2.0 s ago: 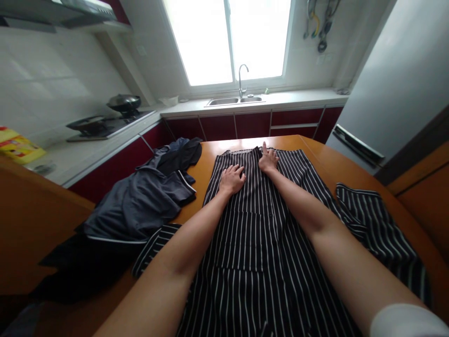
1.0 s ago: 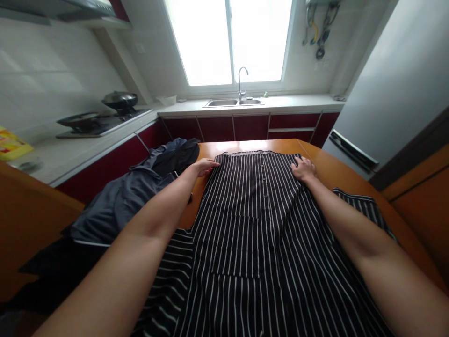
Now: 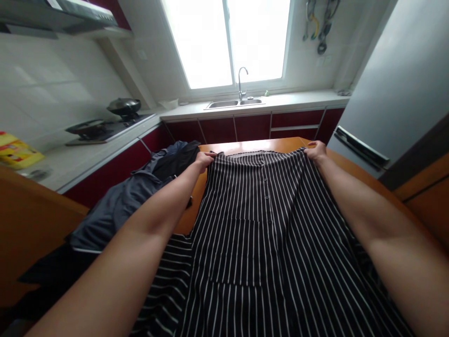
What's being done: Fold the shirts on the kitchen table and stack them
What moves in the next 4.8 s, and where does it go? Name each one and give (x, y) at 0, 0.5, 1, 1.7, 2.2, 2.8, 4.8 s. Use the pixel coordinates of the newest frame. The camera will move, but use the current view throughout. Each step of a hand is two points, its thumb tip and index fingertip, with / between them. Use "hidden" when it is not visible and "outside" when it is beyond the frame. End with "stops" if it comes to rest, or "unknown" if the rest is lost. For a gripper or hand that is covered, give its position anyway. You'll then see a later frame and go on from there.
black shirt with white stripes: (268, 242) (271, 232) (271, 233) (271, 232) (273, 231) (269, 251) (273, 269)
left hand: (218, 159)/(217, 153) (222, 165)/(219, 156) (232, 172)/(232, 166) (226, 173)/(224, 165) (226, 172)/(223, 166) (187, 321)/(206, 293) (205, 184)/(204, 188)
right hand: (304, 150)/(307, 145) (305, 156)/(307, 150) (308, 156)/(311, 151) (259, 153)/(258, 154) (265, 162)/(266, 155) (364, 320)/(346, 301) (265, 194)/(267, 187)

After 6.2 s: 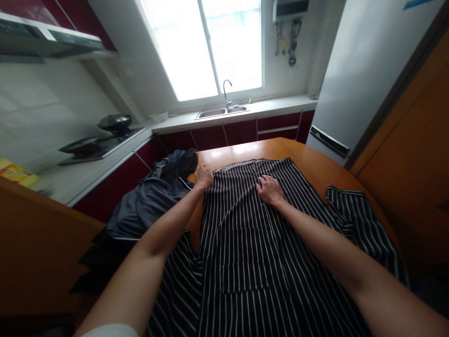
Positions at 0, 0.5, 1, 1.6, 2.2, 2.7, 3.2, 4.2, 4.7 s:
left hand: (216, 173)/(213, 166) (227, 176)/(221, 171) (209, 179)/(210, 172) (208, 213)/(206, 216) (199, 218)/(196, 222) (206, 184)/(202, 181) (208, 175)/(204, 172) stops
right hand: (257, 184)/(259, 179) (257, 184)/(259, 179) (257, 184)/(259, 179) (258, 184)/(259, 181) (258, 184)/(259, 181) (258, 184)/(259, 181) (258, 184)/(259, 180) (289, 158)/(293, 156) unknown

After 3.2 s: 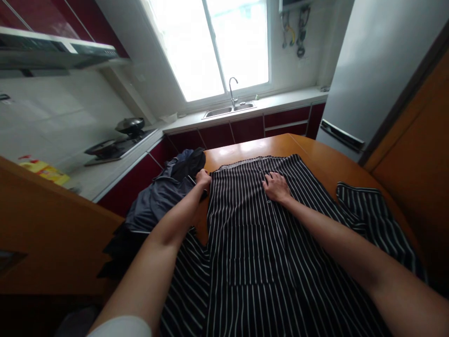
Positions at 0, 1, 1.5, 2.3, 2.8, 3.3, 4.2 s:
black shirt with white stripes: (276, 243) (278, 243) (276, 243) (272, 225) stops
left hand: (214, 174)/(210, 170) (216, 171)/(211, 169) (216, 172)/(211, 171) (251, 169)/(249, 163) (251, 168)/(250, 162) (250, 168)/(249, 162) (227, 186)/(226, 174)
right hand: (263, 181)/(265, 177) (296, 155)/(300, 153) unknown

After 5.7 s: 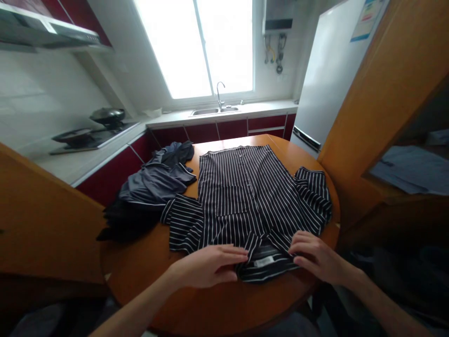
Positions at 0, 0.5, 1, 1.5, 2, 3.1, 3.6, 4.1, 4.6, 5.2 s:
black shirt with white stripes: (249, 204) (249, 204) (249, 204) (249, 204) (257, 207) (256, 205) (259, 202) stops
left hand: (238, 279)/(255, 259) (246, 225)/(248, 208) (243, 226)/(245, 209) (218, 212)/(219, 203) (171, 222)/(166, 226) (222, 201)/(228, 200) (199, 197)/(203, 196) (201, 200)/(201, 202) (200, 197)/(207, 193) (216, 204)/(220, 196)
right hand: (290, 257)/(290, 258) (240, 188)/(235, 181) (239, 195)/(236, 188) (240, 196)/(237, 189) (240, 195)/(237, 189) (232, 196)/(232, 186) (242, 182)/(245, 172) (245, 181)/(247, 172) (247, 186)/(249, 177) (251, 182)/(250, 176)

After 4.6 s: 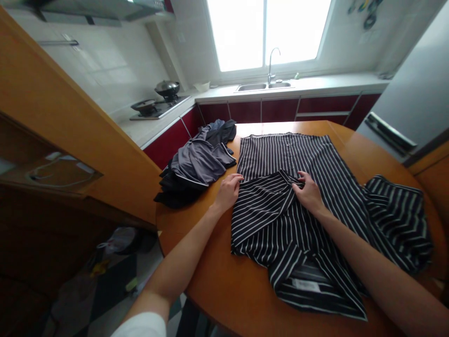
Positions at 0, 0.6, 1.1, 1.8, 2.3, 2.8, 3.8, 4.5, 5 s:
left hand: (239, 183)/(246, 180) (255, 196)/(261, 187) (246, 229)/(243, 225) (236, 244)/(237, 232) (229, 239)/(235, 229) (251, 235)/(257, 219) (248, 194)/(247, 182) (236, 185)/(237, 186) (250, 196)/(254, 186)
right hand: (293, 183)/(297, 173) (299, 179)/(299, 172) (298, 184)/(295, 173) (294, 183)/(293, 174) (276, 287)/(269, 277) (268, 272)/(257, 252) (283, 193)/(282, 181) stops

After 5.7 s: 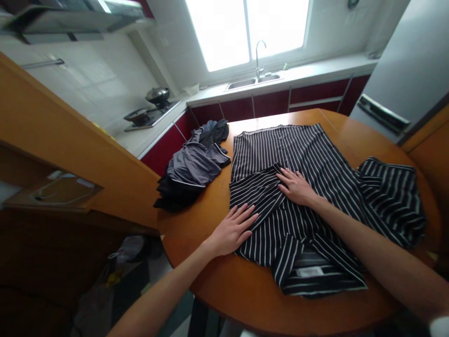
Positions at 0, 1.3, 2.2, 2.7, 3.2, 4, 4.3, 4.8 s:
black shirt with white stripes: (295, 197) (295, 197) (295, 197) (287, 187) (296, 191) (288, 193) (288, 189) (283, 187)
right hand: (279, 185)/(275, 175) (279, 184)/(276, 173) (339, 151)/(341, 142) (395, 175)/(410, 171) (355, 158)/(371, 125) (370, 174)/(360, 165) (382, 175)/(369, 165) (373, 175)/(361, 169)

